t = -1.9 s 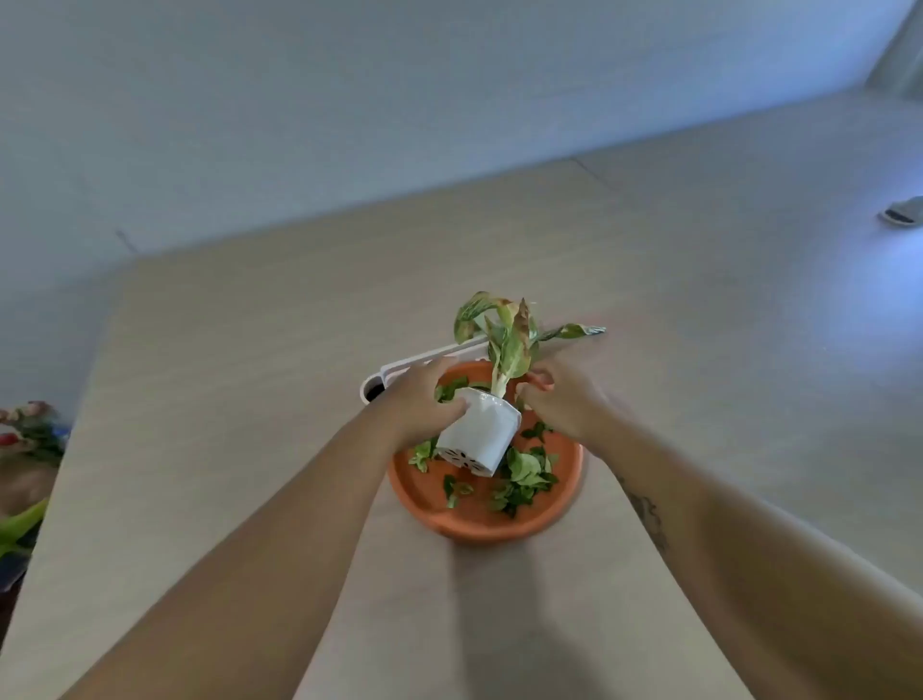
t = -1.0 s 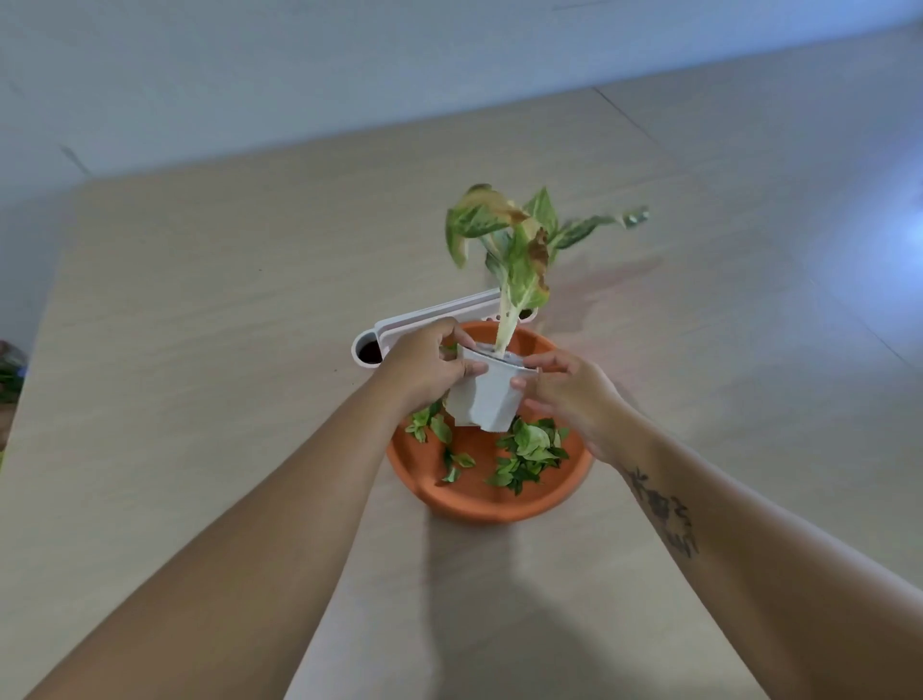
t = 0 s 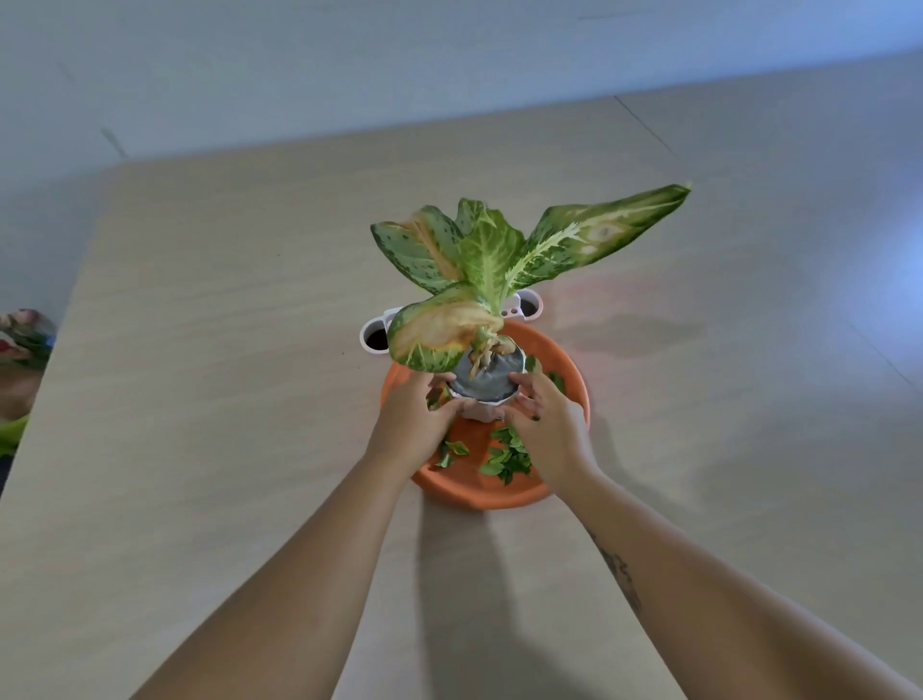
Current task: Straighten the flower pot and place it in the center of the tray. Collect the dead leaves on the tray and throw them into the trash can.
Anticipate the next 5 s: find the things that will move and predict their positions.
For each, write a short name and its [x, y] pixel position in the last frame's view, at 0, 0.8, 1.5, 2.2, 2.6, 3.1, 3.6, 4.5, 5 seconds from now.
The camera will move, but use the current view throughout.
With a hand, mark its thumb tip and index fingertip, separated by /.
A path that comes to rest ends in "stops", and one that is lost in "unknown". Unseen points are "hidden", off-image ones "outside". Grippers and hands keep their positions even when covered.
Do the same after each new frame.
bunch of loose green leaves: hidden hidden [506, 442] [529, 449] [529, 449] [529, 449] [513, 455] [505, 436] [488, 477]
bunch of loose green leaves: [508, 455] [508, 455] [532, 453] [523, 453] [523, 453] [523, 453] [521, 452] [533, 430] [527, 435]
left hand: [473, 391]/[456, 374] [483, 428]/[442, 383] [516, 451]/[468, 407] [519, 408]/[444, 364] [493, 386]/[447, 347] [502, 395]/[453, 356] [508, 477]/[479, 428] [489, 435]/[486, 437] [472, 465]/[468, 458]
right hand: [502, 408]/[509, 375] [522, 405]/[507, 365] [536, 461]/[518, 448] [526, 454]/[515, 429] [520, 459]/[515, 431] [525, 467]/[510, 428] [525, 473]/[506, 426] [535, 424]/[525, 422] [519, 429]/[501, 425]

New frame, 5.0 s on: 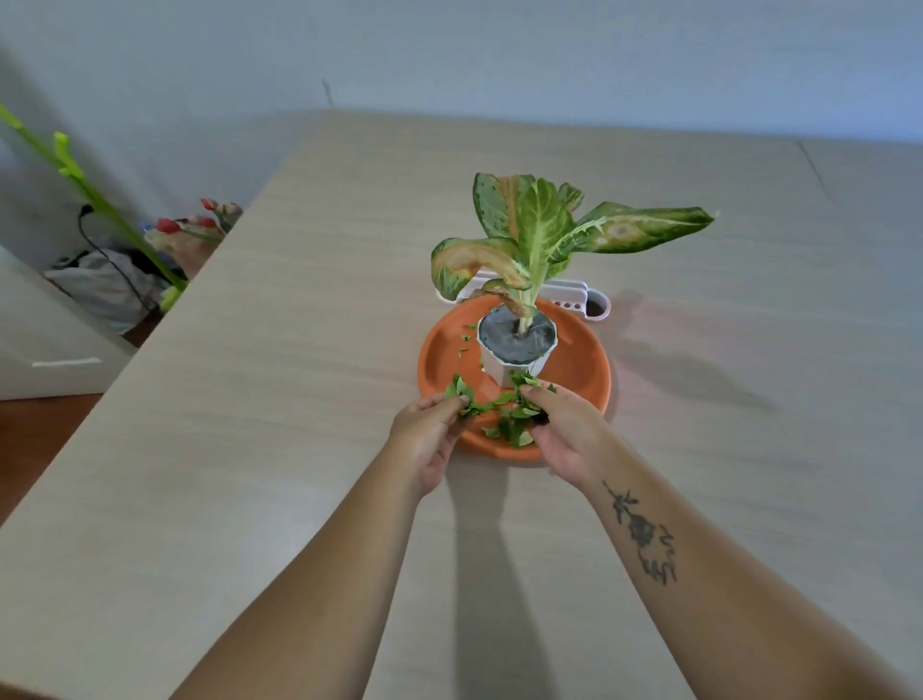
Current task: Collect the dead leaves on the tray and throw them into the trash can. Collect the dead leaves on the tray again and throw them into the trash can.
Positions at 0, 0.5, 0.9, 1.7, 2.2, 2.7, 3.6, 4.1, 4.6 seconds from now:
bunch of loose green leaves: [461, 394] [278, 440] outside outside outside outside outside outside hidden
bunch of loose green leaves: [525, 397] [371, 427] [107, 535] outside outside outside outside outside hidden
left hand: [468, 400]/[468, 394] [313, 428]/[316, 422] [10, 577]/[24, 567] outside outside outside outside outside [311, 485]/[310, 416]
right hand: [521, 389]/[508, 383] [365, 415]/[362, 409] [94, 527]/[99, 517] outside outside outside outside [28, 610]/[39, 527] [410, 491]/[435, 440]

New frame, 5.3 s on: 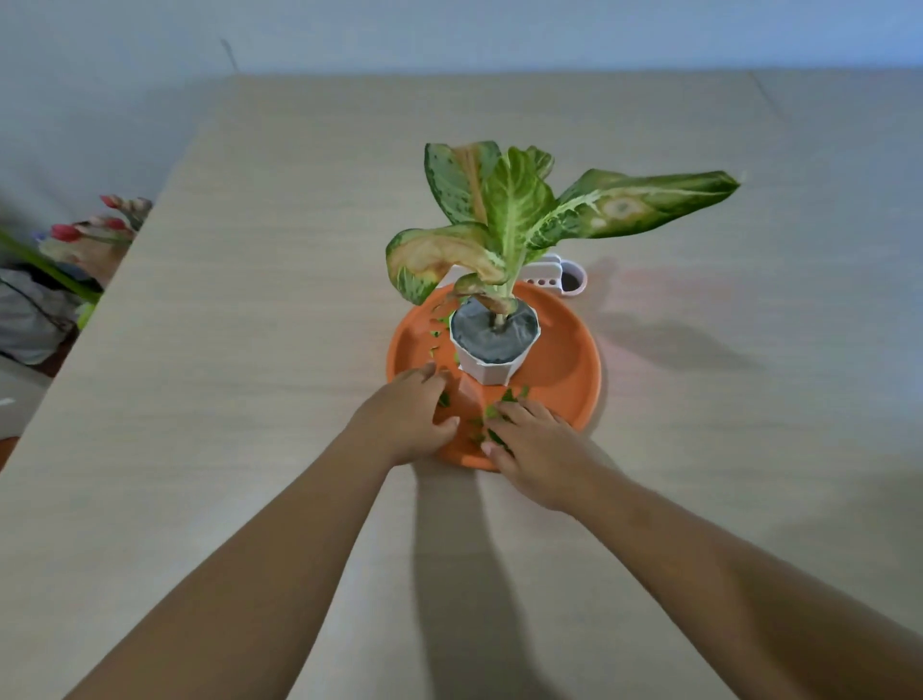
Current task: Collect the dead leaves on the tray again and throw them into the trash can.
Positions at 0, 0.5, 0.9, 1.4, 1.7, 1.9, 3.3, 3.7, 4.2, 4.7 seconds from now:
small pinch of green leaves: [443, 400] [480, 435] [469, 431] [491, 429] [475, 430] [477, 430] [446, 388] [353, 429] outside outside
small pinch of green leaves: [502, 413] [507, 430] [518, 427] [524, 423] [520, 421] [520, 422] [540, 383] [446, 410] [100, 613] outside
left hand: [459, 415]/[448, 368] [472, 430]/[473, 415] [485, 447]/[470, 407] [501, 443]/[501, 415] [479, 436]/[479, 417] [490, 436]/[484, 424] [454, 403]/[453, 398] [356, 449]/[354, 441] outside outside
right hand: [487, 442]/[485, 422] [516, 435]/[502, 405] [515, 440]/[507, 406] [522, 439]/[515, 397] [511, 443]/[505, 394] [521, 433]/[508, 416] [536, 386]/[533, 383] [436, 421]/[435, 417] [58, 662]/[42, 669] outside

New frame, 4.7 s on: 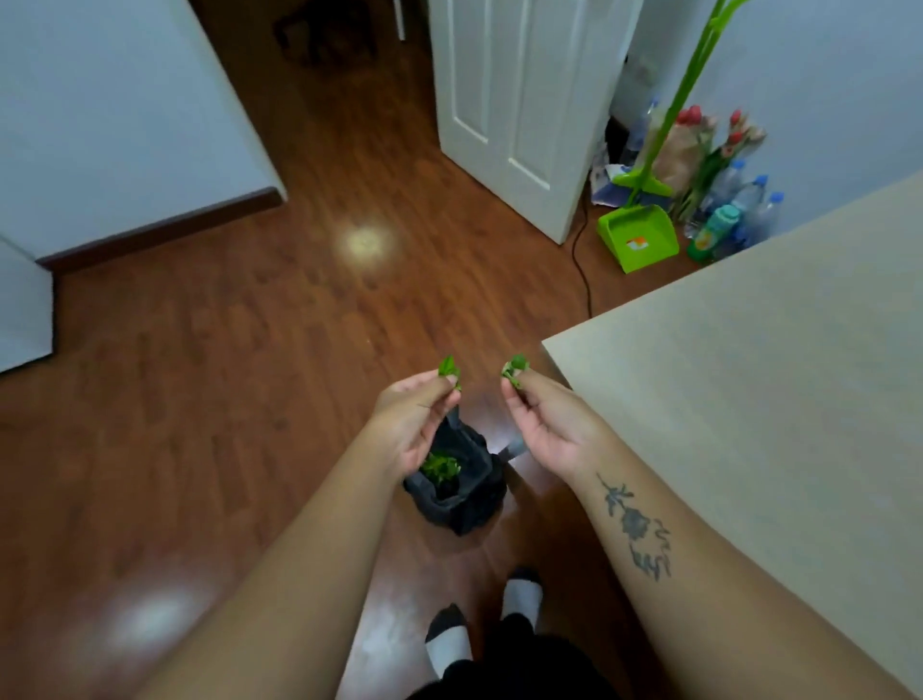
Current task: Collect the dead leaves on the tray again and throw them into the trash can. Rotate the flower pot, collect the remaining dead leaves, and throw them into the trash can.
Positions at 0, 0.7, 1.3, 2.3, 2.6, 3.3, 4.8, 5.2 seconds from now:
small pinch of green leaves: [448, 369] [425, 443] hidden hidden hidden hidden hidden hidden
small pinch of green leaves: [515, 369] [452, 435] hidden hidden hidden hidden hidden hidden
left hand: [455, 377]/[454, 372] [428, 448]/[428, 447] [416, 427]/[414, 437] [722, 381]/[730, 317] outside outside outside outside
right hand: [508, 372]/[505, 366] [449, 443]/[447, 439] [445, 422]/[449, 433] [837, 431]/[885, 393] outside outside outside outside

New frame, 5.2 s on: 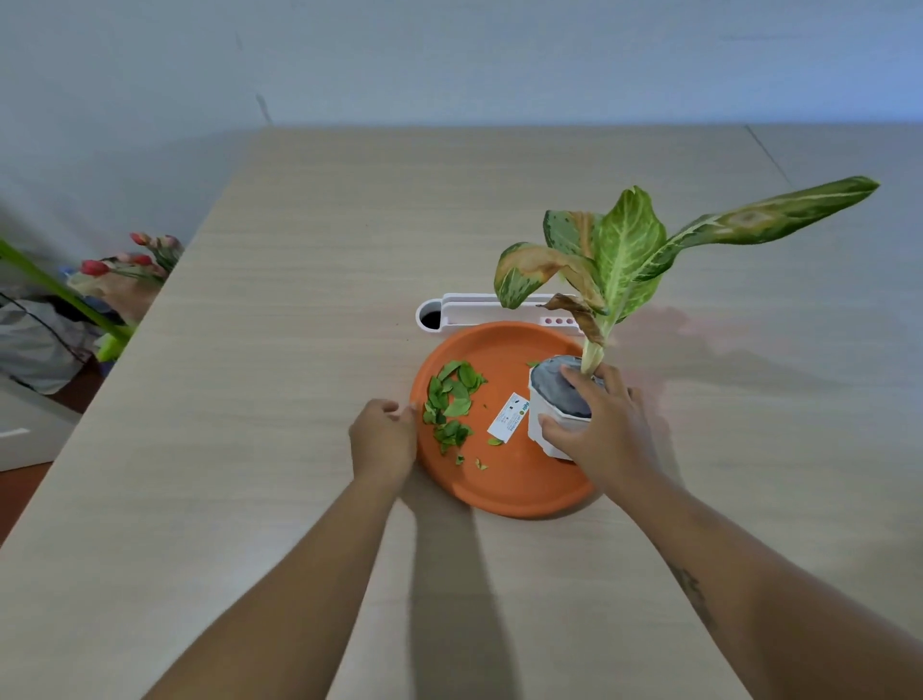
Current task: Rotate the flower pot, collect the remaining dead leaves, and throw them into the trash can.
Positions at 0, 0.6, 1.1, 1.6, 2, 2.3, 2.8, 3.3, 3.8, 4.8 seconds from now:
leafy plant in white pot: [567, 400] [562, 388] [546, 372] [525, 375] stops
clump of green leaf scraps: [454, 387] [454, 387] [454, 387] [454, 387] [454, 387] [454, 387] [491, 465] [509, 477] [511, 470] [494, 461]
clump of green leaf scraps: [451, 433] [451, 433] [451, 433] [451, 433] [451, 433] [451, 433] [451, 433] [451, 433] [451, 433] [529, 453]
left hand: [412, 402]/[400, 407] [412, 433]/[411, 449] [434, 456]/[444, 479] [433, 454]/[433, 470] [474, 389]/[471, 362] [490, 414]/[486, 378] [490, 465]/[484, 418] [508, 462]/[512, 420] [516, 472]/[522, 437] [491, 474]/[503, 445]
right hand: [545, 416]/[564, 366] [536, 403]/[557, 354] [521, 390]/[545, 341] [498, 398]/[516, 343] [556, 431]/[565, 381] [546, 460]/[555, 424] [539, 468]/[538, 434] [544, 464]/[535, 438] [556, 461]/[542, 444] [509, 481]/[503, 438]

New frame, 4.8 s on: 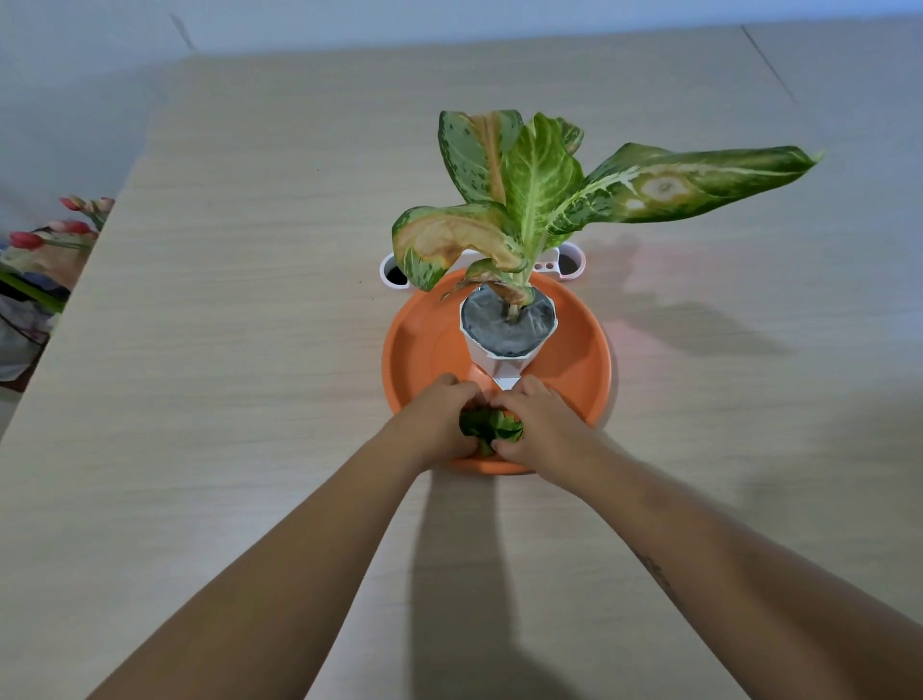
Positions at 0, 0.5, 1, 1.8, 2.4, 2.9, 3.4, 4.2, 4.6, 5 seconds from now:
clump of green leaf scraps: [476, 424] [486, 423] [470, 390] [289, 446] outside outside outside outside outside hidden
clump of green leaf scraps: [506, 426] [514, 423] [525, 388] [365, 426] outside outside outside outside outside hidden
left hand: [473, 439]/[484, 407] [484, 431]/[486, 409] [475, 400]/[474, 392] [262, 472]/[260, 463] outside outside outside outside outside [285, 582]/[288, 564]
right hand: [492, 445]/[484, 399] [502, 440]/[498, 405] [530, 393]/[524, 388] [342, 444]/[332, 448] outside outside outside outside outside [446, 545]/[439, 527]

